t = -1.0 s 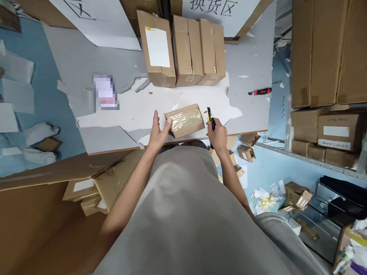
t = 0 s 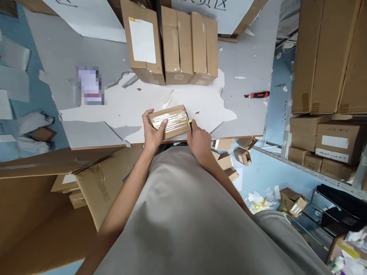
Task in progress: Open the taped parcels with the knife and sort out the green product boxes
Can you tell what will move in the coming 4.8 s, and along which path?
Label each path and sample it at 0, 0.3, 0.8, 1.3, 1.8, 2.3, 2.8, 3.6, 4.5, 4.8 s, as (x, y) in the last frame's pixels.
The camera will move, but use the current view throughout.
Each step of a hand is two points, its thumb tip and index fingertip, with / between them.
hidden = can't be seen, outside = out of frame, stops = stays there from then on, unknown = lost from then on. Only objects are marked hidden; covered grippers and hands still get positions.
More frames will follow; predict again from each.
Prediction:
small cardboard parcel wrapped in shiny tape: (170, 122) (170, 123) (171, 122) (167, 121) (162, 125) (158, 124) (177, 118) stops
yellow and black utility knife: (190, 125) (189, 126) (188, 124) (209, 122) (211, 111) (211, 117) stops
left hand: (167, 121)/(153, 110) (167, 121)/(154, 111) (167, 119)/(155, 110) (161, 117)/(148, 104) (148, 121)/(138, 118) (131, 121)/(130, 120) (151, 113)/(151, 115) (159, 117)/(156, 127) (169, 136)/(179, 121) (163, 132)/(165, 124)
right hand: (192, 130)/(193, 121) (191, 131)/(193, 122) (192, 132)/(192, 123) (209, 125)/(211, 120) (208, 113)/(214, 107) (179, 114)/(180, 120) (198, 116)/(199, 116) (190, 120)/(192, 120) (181, 113)/(192, 95) (200, 116)/(206, 99)

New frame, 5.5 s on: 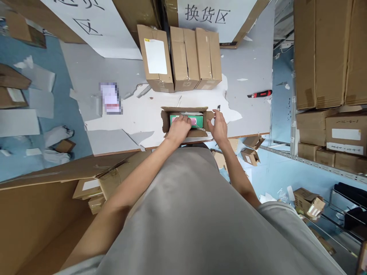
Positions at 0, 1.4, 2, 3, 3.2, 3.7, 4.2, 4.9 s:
small cardboard parcel wrapped in shiny tape: (186, 123) (174, 117) stops
green and pink product box: (187, 121) (233, 104) (237, 107) (197, 169) (182, 190) (170, 220) (172, 240) (185, 234)
left hand: (188, 127)/(191, 123) (201, 128)/(188, 114) (210, 130)/(203, 125) (194, 160)/(185, 148) (189, 167)/(177, 157) (176, 182)/(172, 169) (183, 190)/(169, 179) (189, 187)/(176, 179)
right hand: (208, 118)/(210, 110) (221, 99)/(214, 87) (215, 82)/(212, 77) (193, 115)/(194, 104) (181, 131)/(186, 117) (174, 156)/(179, 134) (175, 176)/(181, 149) (187, 168)/(193, 146)

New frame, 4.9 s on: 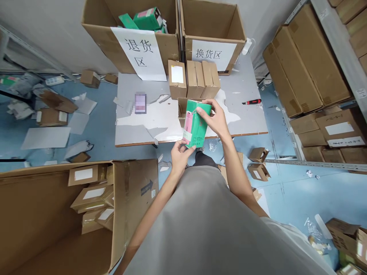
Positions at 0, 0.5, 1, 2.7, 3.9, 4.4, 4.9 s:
green and pink product box: (196, 124) (200, 107) (203, 89) (179, 89) (191, 73) (195, 79) (198, 82)
left hand: (196, 147)/(186, 144) (196, 128)/(192, 124) (207, 107)/(195, 108) unknown
right hand: (196, 109)/(200, 104) (203, 89)/(202, 87) (202, 70)/(201, 69) (178, 101)/(179, 96) (195, 83)/(188, 89) unknown

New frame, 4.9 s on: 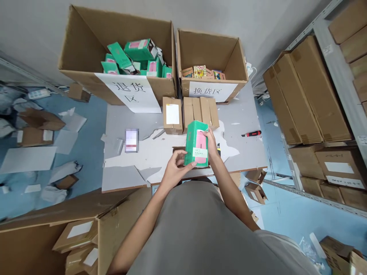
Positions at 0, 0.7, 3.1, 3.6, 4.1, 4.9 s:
small cardboard parcel wrapped in shiny tape: (181, 153) (181, 153) (221, 211) (253, 247) (247, 242) hidden
green and pink product box: (197, 144) (143, 44) hidden hidden hidden hidden
left hand: (196, 163)/(187, 156) (143, 70)/(136, 68) (206, 197)/(204, 197) (251, 227)/(249, 226) (248, 217)/(246, 214) (174, 170)/(177, 164)
right hand: (200, 131)/(197, 127) (151, 70)/(153, 64) (230, 220)/(228, 219) (248, 261)/(248, 257) (251, 249)/(247, 245) (204, 165)/(204, 162)

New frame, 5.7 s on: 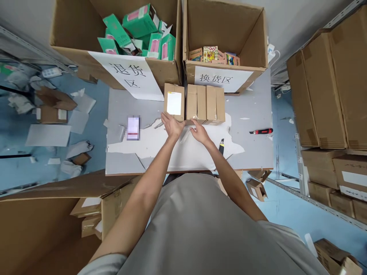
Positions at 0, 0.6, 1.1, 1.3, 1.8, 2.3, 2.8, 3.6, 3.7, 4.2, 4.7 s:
cardboard parcel with white label and yellow sticker: (174, 103) (164, 139) (191, 152) (189, 150) (188, 150) (187, 151) (187, 149) (188, 154) stops
left hand: (184, 122)/(167, 110) (165, 158)/(150, 142) (175, 168)/(178, 146) (177, 164)/(168, 143) (176, 163)/(176, 156) (167, 158)/(172, 159) (171, 163)/(172, 159) (170, 160)/(169, 152) (172, 163)/(170, 153) (173, 158)/(174, 156) (171, 158)/(171, 157)
right hand: (188, 128)/(188, 118) (190, 140)/(190, 130) (202, 161)/(206, 152) (203, 162)/(205, 152) (201, 159)/(201, 152) unknown

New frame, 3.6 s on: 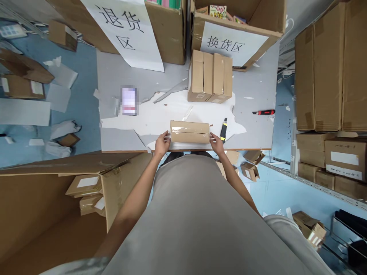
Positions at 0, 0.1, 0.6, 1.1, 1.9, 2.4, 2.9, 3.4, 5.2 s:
cardboard parcel with white label and yellow sticker: (190, 132) (190, 132) (191, 128) (190, 130) (206, 129) (190, 129) (177, 130) (168, 131) (189, 130)
left hand: (171, 137)/(169, 130) (173, 141)/(171, 131) (175, 134)/(175, 133) (173, 134)/(172, 134) (208, 151)/(213, 141) (178, 137)/(174, 134) (161, 137)/(154, 132) (159, 140)/(157, 135) (196, 90)/(188, 84)
right hand: (209, 136)/(208, 133) (206, 140)/(205, 135) (206, 134)/(204, 135) (206, 135)/(207, 135) (219, 135)/(218, 138) (204, 136)/(206, 137) (173, 153)/(176, 139) (166, 155)/(161, 145) unknown

